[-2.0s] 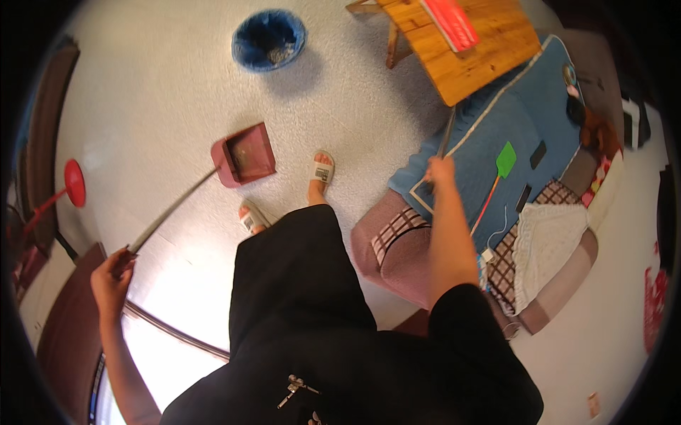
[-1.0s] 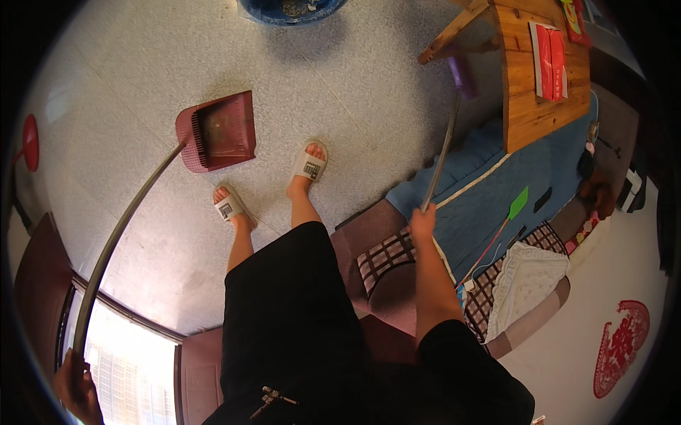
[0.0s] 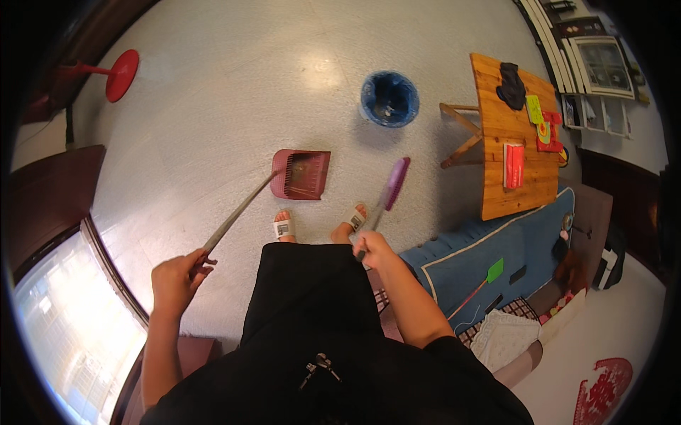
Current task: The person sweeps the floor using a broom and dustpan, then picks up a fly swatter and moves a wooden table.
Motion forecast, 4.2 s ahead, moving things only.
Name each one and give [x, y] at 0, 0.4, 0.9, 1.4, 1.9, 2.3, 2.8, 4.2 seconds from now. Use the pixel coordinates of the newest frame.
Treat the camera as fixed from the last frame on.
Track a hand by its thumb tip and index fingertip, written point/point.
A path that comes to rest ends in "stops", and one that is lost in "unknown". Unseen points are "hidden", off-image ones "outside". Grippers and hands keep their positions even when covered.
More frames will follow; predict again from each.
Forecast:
purple broom with metal handle: [396, 184] [312, 130] [245, 183] [322, 47] [276, 65] [254, 13] [202, 48] outside
long-handled reddish dustpan: [299, 174] [227, 190] [182, 170] [205, 152] [191, 117] [161, 107] [151, 82] outside
left hand: [206, 269]/[201, 252] [162, 304]/[160, 302] [149, 296]/[151, 296] [163, 305]/[171, 303] [133, 253]/[145, 255] [113, 229]/[125, 232] [90, 197]/[99, 203] outside
right hand: [358, 236]/[363, 238] [324, 224]/[336, 227] [311, 186]/[313, 191] [368, 110]/[372, 114] [340, 62]/[346, 62] [287, 77]/[282, 82] [257, 41]/[261, 41] [370, 40]/[362, 45]

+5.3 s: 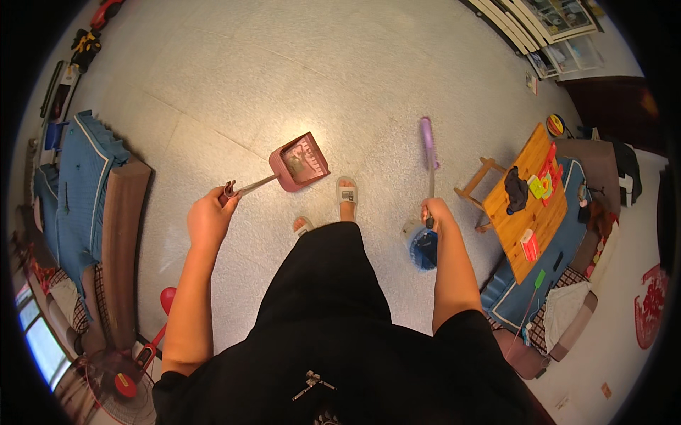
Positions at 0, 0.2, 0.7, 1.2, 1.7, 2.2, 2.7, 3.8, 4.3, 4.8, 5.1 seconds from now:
purple broom with metal handle: [429, 145] [421, 131] [315, 137] [372, 52] [304, 119] [453, 99] [478, 167] [518, 112] [526, 69] [557, 148] [547, 152]
long-handled reddish dustpan: [298, 164] [304, 154] [306, 144] [294, 122] [303, 122] [354, 60] [440, 37] [516, 40] [512, 32] [500, 45] [496, 50]
left hand: [238, 196]/[227, 195] [230, 189]/[219, 188] [224, 177]/[212, 176] [222, 187]/[215, 193] [213, 180]/[206, 188] [248, 76]/[240, 80] outside outside outside outside outside
right hand: [422, 204]/[426, 207] [404, 186]/[405, 188] [388, 228]/[391, 230] [381, 127]/[385, 130] [390, 196]/[392, 193] [430, 168]/[429, 173] [463, 177]/[465, 182] [497, 103]/[499, 103] [506, 76]/[508, 78] [535, 136]/[535, 135] [523, 138]/[524, 139]

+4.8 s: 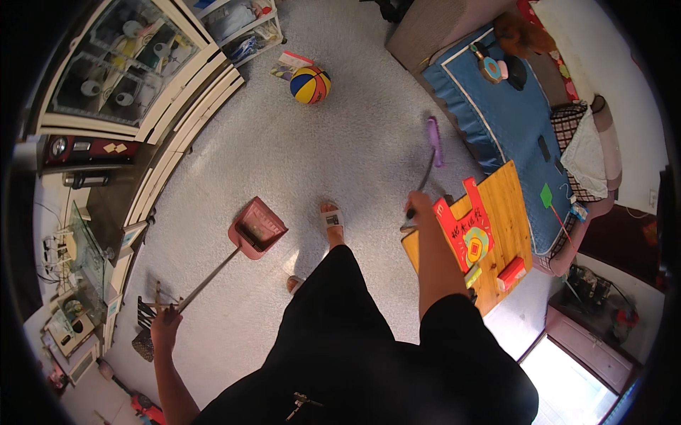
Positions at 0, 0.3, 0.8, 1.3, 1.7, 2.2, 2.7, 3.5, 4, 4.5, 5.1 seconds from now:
purple broom with metal handle: [435, 142] [427, 136] [309, 158] [294, 167] [212, 241] [218, 156] [183, 245] [164, 265] [217, 365] [168, 318] [222, 383]
long-handled reddish dustpan: [256, 228] [260, 216] [250, 218] [229, 235] [209, 274] [195, 302] [211, 321] [218, 357] [224, 382] [226, 389] [225, 392]
left hand: [179, 319]/[173, 312] [175, 316]/[170, 316] [179, 312]/[173, 311] [186, 307]/[180, 302] [200, 325]/[196, 322] [234, 389]/[235, 389] [259, 403]/[263, 404] [266, 404]/[274, 406] [255, 406]/[263, 407] [276, 418]/[282, 417] [262, 418]/[267, 418]
right hand: [408, 193]/[406, 198] [399, 195]/[402, 197] [361, 244]/[365, 245] [328, 256]/[332, 256] [320, 269]/[325, 267] [260, 176]/[263, 178] [239, 273]/[238, 269] [197, 268]/[194, 266] [208, 333]/[201, 331] [183, 304]/[178, 305] [202, 354]/[193, 350]

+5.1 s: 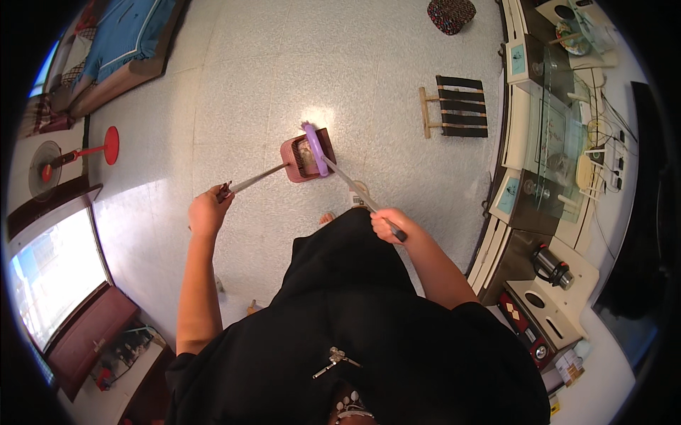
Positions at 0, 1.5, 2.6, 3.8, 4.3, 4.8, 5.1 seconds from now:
purple broom with metal handle: [316, 150] [206, 72] [152, 70] [154, 28] outside outside outside
long-handled reddish dustpan: [304, 157] [165, 128] [167, 98] [154, 76] [166, 45] [182, 15] [185, 3]
left hand: [231, 195]/[224, 190] [145, 194]/[147, 199] [136, 179]/[140, 187] [112, 153]/[115, 157] [111, 108]/[113, 114] [117, 68]/[118, 75] [123, 50]/[124, 56]
right hand: [372, 214]/[386, 218] [251, 87]/[259, 83] [196, 71]/[199, 64] [177, 26]/[179, 23] outside outside outside

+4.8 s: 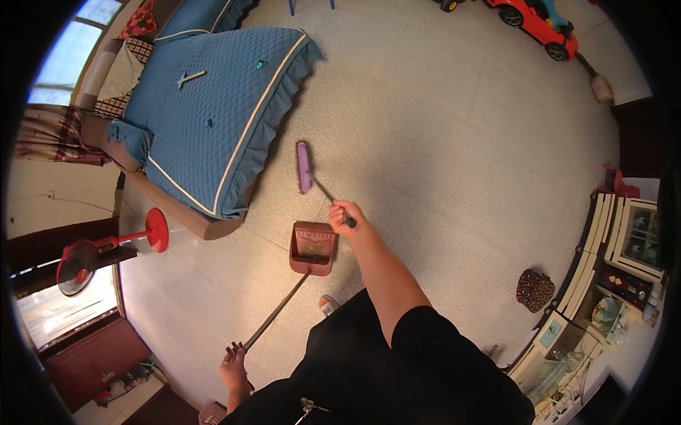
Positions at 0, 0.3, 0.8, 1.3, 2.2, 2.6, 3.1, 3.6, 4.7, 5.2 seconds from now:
purple broom with metal handle: [304, 167] [360, 167] [431, 132] [361, 219] [386, 236] [427, 316] [396, 361] [482, 309] [586, 166] [585, 84]
long-handled reddish dustpan: [313, 249] [324, 240] [348, 220] [347, 224] [345, 252] [355, 260] [452, 237] [525, 184] [571, 91] [574, 74]
left hand: [241, 349]/[241, 351] [246, 332]/[244, 329] [257, 290]/[251, 288] [264, 271]/[258, 273] [265, 274]/[262, 272] [280, 261]/[275, 256] [374, 223]/[372, 218] [450, 164]/[450, 159] [551, 67]/[548, 67] [563, 56]/[556, 55]
right hand: [335, 200]/[337, 205] [406, 223]/[403, 225] [443, 228]/[444, 234] [396, 302]/[397, 299] [357, 337]/[359, 336] [372, 352]/[369, 358] [399, 361]/[395, 365] [477, 292]/[479, 296] [579, 155]/[580, 161] [589, 104]/[591, 109]

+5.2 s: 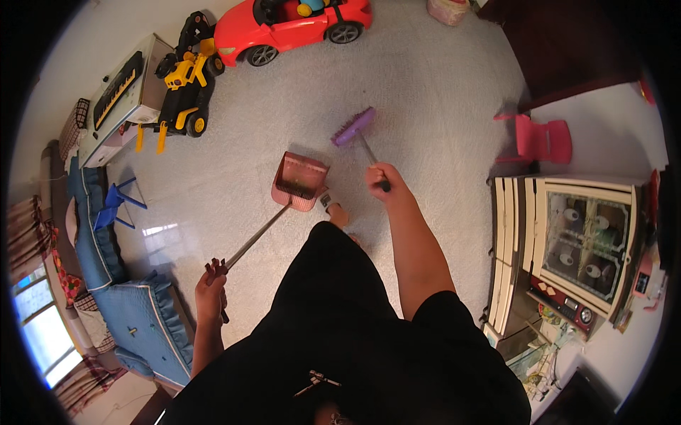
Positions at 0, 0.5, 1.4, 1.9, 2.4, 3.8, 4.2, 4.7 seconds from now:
purple broom with metal handle: [354, 127] [401, 84] [341, 32] [306, 52] [319, 34] [260, 51] [243, 77] [267, 59]
long-handled reddish dustpan: [299, 182] [286, 129] [282, 92] [276, 84] [271, 82] [253, 86] [242, 106] [222, 113]
left hand: [223, 278]/[224, 269] [227, 199]/[228, 198] [230, 170]/[228, 169] [227, 151]/[225, 153] [227, 148]/[224, 150] [234, 142]/[231, 146] [218, 190]/[218, 193] [194, 175]/[194, 177]
right hand: [374, 165]/[382, 170] [405, 139]/[405, 144] [386, 83]/[392, 80] [388, 82]/[391, 81] [327, 82]/[333, 84] [334, 68]/[337, 63] [301, 88]/[304, 87] [360, 65]/[361, 61]

